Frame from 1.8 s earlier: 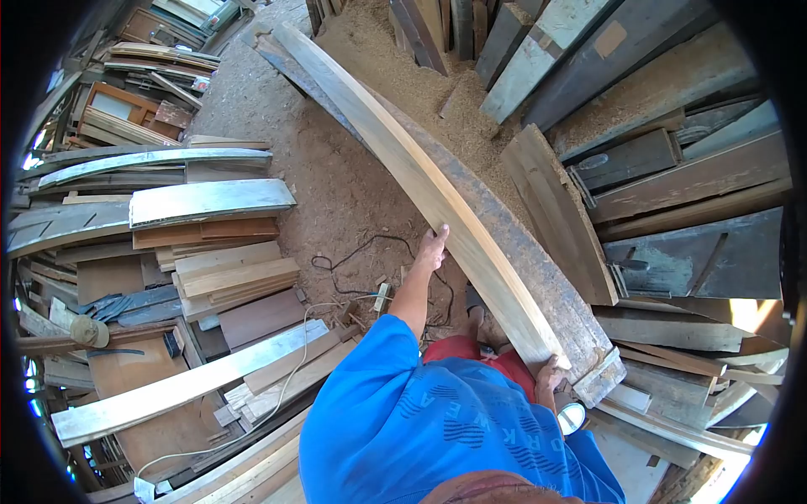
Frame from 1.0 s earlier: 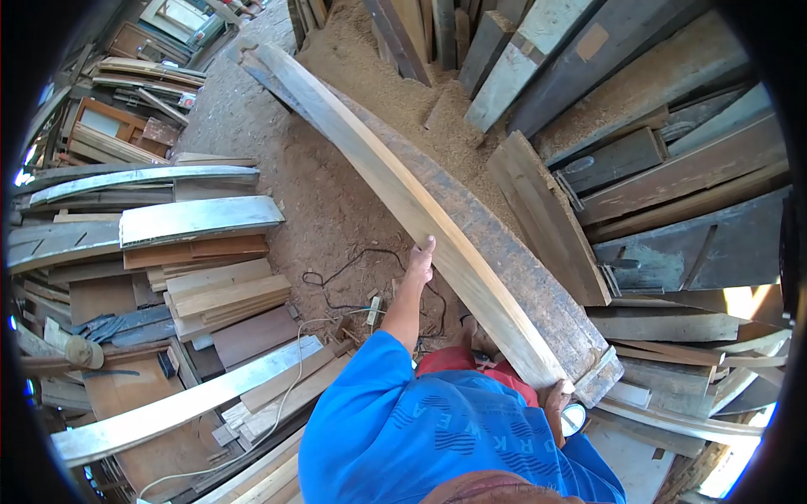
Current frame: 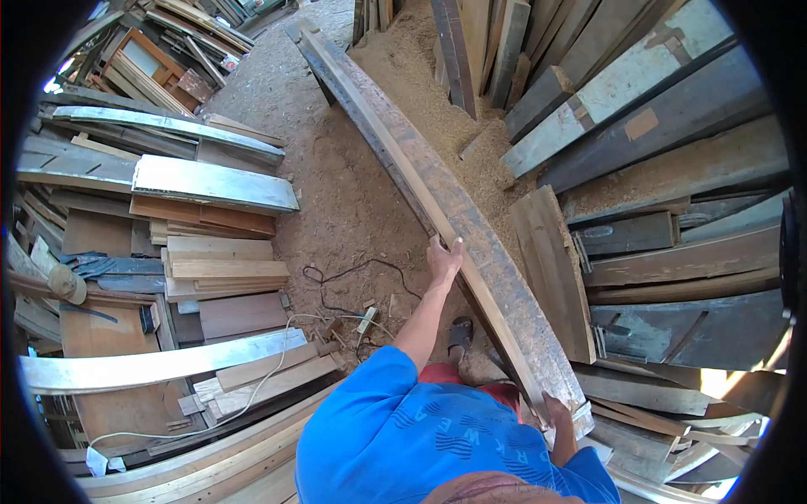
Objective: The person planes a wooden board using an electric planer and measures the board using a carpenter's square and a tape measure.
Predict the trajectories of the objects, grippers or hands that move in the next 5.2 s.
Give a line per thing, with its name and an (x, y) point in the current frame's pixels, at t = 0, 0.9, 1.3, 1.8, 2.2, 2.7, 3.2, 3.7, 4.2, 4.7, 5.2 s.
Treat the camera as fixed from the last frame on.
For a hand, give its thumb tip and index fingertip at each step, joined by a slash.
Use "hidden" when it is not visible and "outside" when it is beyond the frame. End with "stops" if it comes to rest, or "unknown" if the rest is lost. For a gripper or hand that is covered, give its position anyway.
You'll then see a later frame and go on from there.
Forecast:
long pale wooden board: (435, 217) (431, 200) (426, 197) (444, 215) (471, 269) (520, 330) (538, 367) (503, 495) (473, 470) outside (491, 314)
left hand: (458, 241)/(439, 237) (510, 330)/(492, 320) (453, 378)/(449, 370) (440, 349)/(440, 351) (504, 327)/(512, 320) (514, 327)/(544, 314) (404, 224)/(468, 177) (384, 356)/(493, 306) (360, 342)/(432, 297) (330, 395)/(411, 375) (456, 300)/(496, 291)
right hand: (543, 392)/(542, 401) (533, 369)/(539, 360) (520, 390)/(541, 370) (533, 391)/(539, 375) (551, 389)/(551, 380) (618, 449)/(601, 411) outside/(616, 493) outside outside outside (536, 457)/(563, 418)

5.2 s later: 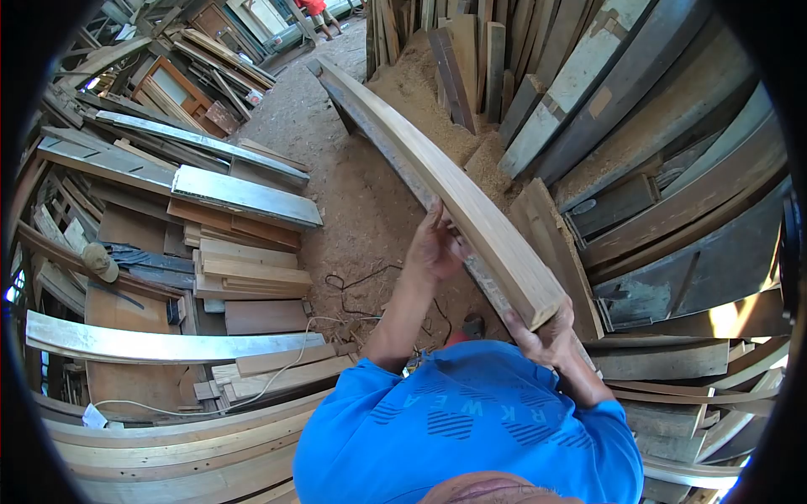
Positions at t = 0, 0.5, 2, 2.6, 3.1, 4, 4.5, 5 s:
long pale wooden board: (448, 189) (465, 217) (451, 198) (476, 225) (453, 224) (477, 237) (483, 247) (482, 254)
left hand: (430, 198)/(463, 201) (472, 249)/(491, 256) (485, 238)/(473, 237) (482, 226)/(473, 235) (473, 221)/(467, 232) (515, 273)/(496, 278) (513, 269)/(498, 274) (479, 296)/(478, 290)
right hand: (512, 319)/(525, 268) (532, 331)/(546, 315) (527, 325)/(529, 323) (538, 330)/(546, 326) (551, 393)/(548, 396) (589, 370)/(593, 367) (580, 363)/(584, 356) (512, 306)/(523, 289)

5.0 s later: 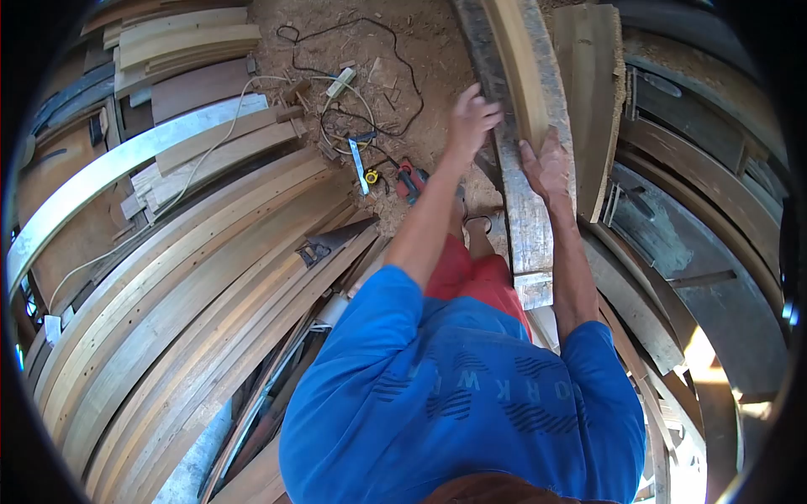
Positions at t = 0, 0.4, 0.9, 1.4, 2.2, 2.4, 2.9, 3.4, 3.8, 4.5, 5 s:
long pale wooden board: (511, 44) (509, 60) (530, 130) (515, 85) (510, 6) stops
red electric planer: (411, 183) (411, 183) (418, 179) (407, 190) (420, 163) (449, 179) (501, 244) (569, 243) (567, 159) (572, 170) (572, 160)
black power cord with yellow tape: (393, 44) (393, 44) (393, 44) (393, 44) (393, 44) (393, 44) (393, 44) (457, 124) (415, 170) (422, 178) (440, 140)
left hand: (478, 99)/(479, 89) (405, 204)/(400, 190) (416, 185)/(413, 179) (406, 202)/(405, 194) (410, 177)/(420, 175) (431, 205)/(444, 218) (396, 256)/(429, 245) (508, 294)/(513, 287) (455, 257)/(454, 245) (452, 255)/(450, 246) (445, 231)/(444, 218)
right hand: (524, 142)/(548, 124) (526, 144)/(550, 131) (524, 145)/(548, 129) (523, 140)/(550, 128) (455, 196)/(464, 158) (438, 216)/(461, 177) (500, 264)/(500, 245) (576, 266)/(564, 269) (572, 166)/(565, 173) (580, 175)/(570, 187) (573, 174)/(569, 172)

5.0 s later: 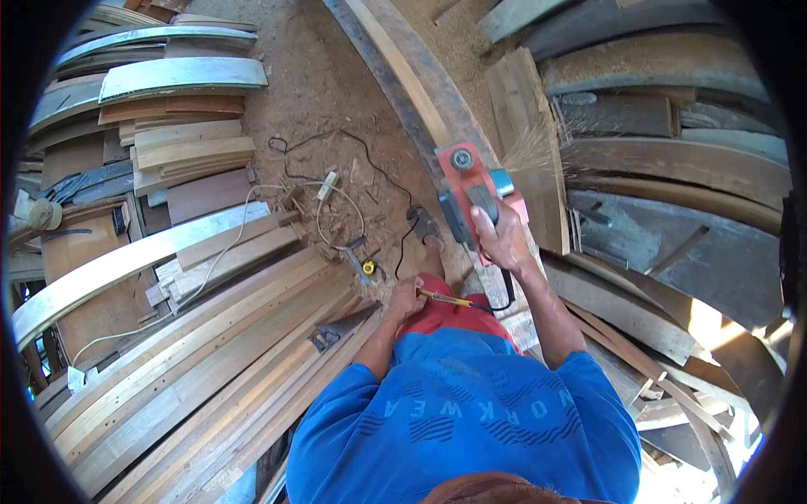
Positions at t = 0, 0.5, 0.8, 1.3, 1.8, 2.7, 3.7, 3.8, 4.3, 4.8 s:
long pale wooden board: (401, 69) (401, 69) (401, 69) (401, 69) (401, 69) (401, 69) (423, 98) (426, 101) (414, 86) (393, 61)
red electric planer: (479, 199) (339, 6) outside (407, 69) (382, 40) (508, 247) (581, 264) (574, 280) (552, 297) (528, 311)
black power cord with yellow tape: (410, 220) (383, 164) (383, 161) (392, 189) (391, 187) (400, 237) (345, 181) stops
left hand: (423, 294)/(420, 284) (399, 224)/(397, 221) (388, 204)/(384, 204) (405, 257)/(401, 253) (401, 250)/(397, 245) (420, 282)/(415, 273) (487, 185)/(467, 180) (492, 183)/(470, 177) (478, 217)/(463, 201) (465, 231)/(457, 219)
right hand: (476, 209)/(482, 210) (366, 19)/(383, 40) outside (439, 120)/(440, 116) (393, 62)/(404, 70) (506, 281)/(509, 256) (554, 258)/(553, 259) (551, 277)/(548, 285) (542, 284)/(562, 274) (473, 226)/(489, 204)

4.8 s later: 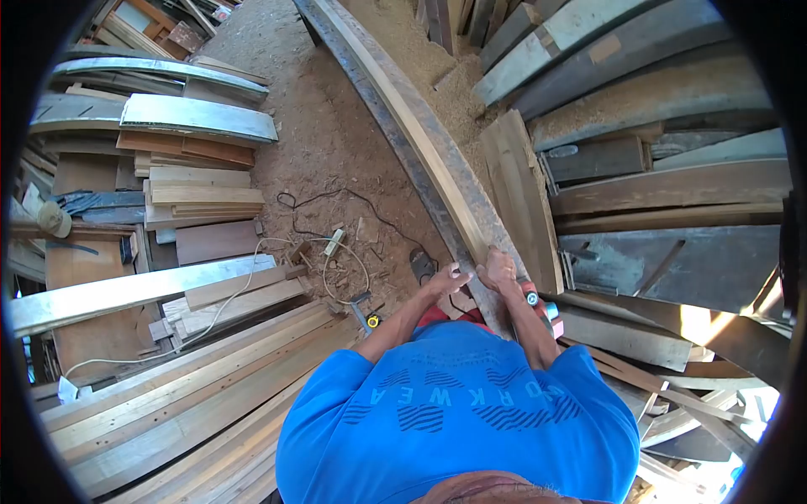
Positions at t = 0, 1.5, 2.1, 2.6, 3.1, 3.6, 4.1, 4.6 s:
long pale wooden board: (410, 126) (321, 7) (297, 48) (381, 107) (382, 111) (404, 110) stops
red electric planer: (540, 312) (540, 312) (540, 312) (540, 312) (540, 312) (532, 335) (471, 266) (382, 147)
black power cord with yellow tape: (385, 220) (385, 220) (385, 220) (385, 220) (385, 220) (385, 220) (383, 244) (373, 225)
left hand: (472, 274)/(463, 266) (331, 198)/(400, 187) (324, 225)/(381, 179) (434, 232)/(462, 242) (474, 257)/(452, 250) (481, 332)/(476, 318) (472, 346)/(484, 335) (364, 274)/(364, 268)
right hand: (480, 269)/(493, 250) (298, 282)/(416, 31) (296, 299)/(362, 106) (466, 299)/(488, 269) (481, 290)/(490, 270) (530, 332)/(534, 327) (495, 235)/(488, 244) (414, 162)/(423, 178)

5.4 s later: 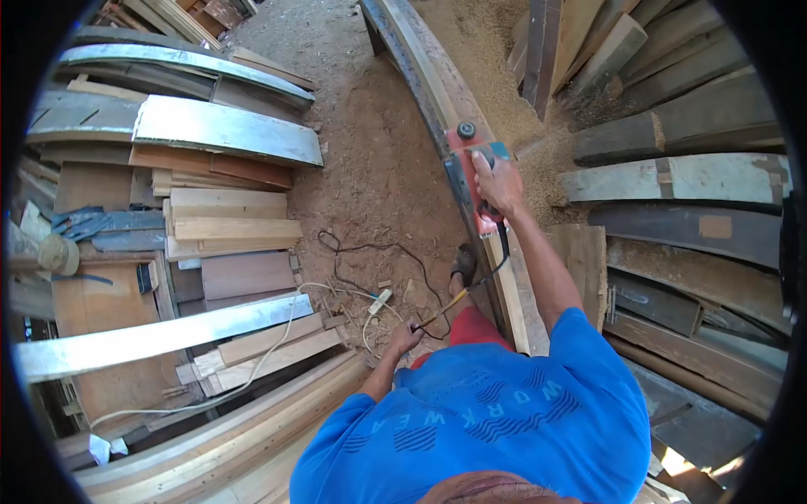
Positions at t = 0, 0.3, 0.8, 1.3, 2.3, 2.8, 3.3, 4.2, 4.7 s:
red electric planer: (477, 174) (440, 66) (480, 187) (520, 270) (437, 201) (415, 117) outside outside outside
black power cord with yellow tape: (429, 290) (422, 268) (435, 306) (439, 315) (436, 301) (429, 293) (392, 235) (377, 144) (389, 196)
left hand: (423, 329)/(416, 330) (419, 289)/(412, 293) (416, 337)/(407, 338) (420, 339)/(413, 337) (411, 346)/(401, 347) (395, 312)/(388, 312) (374, 248)/(368, 253) (372, 155)/(367, 161) (392, 216)/(388, 217)
right hand: (474, 154)/(478, 176) (433, 66)/(442, 85) (477, 160)/(478, 176) (512, 274)/(513, 273) (496, 216)/(500, 235) (483, 205)/(487, 213) (433, 71)/(441, 89) outside (454, 103)/(459, 108)

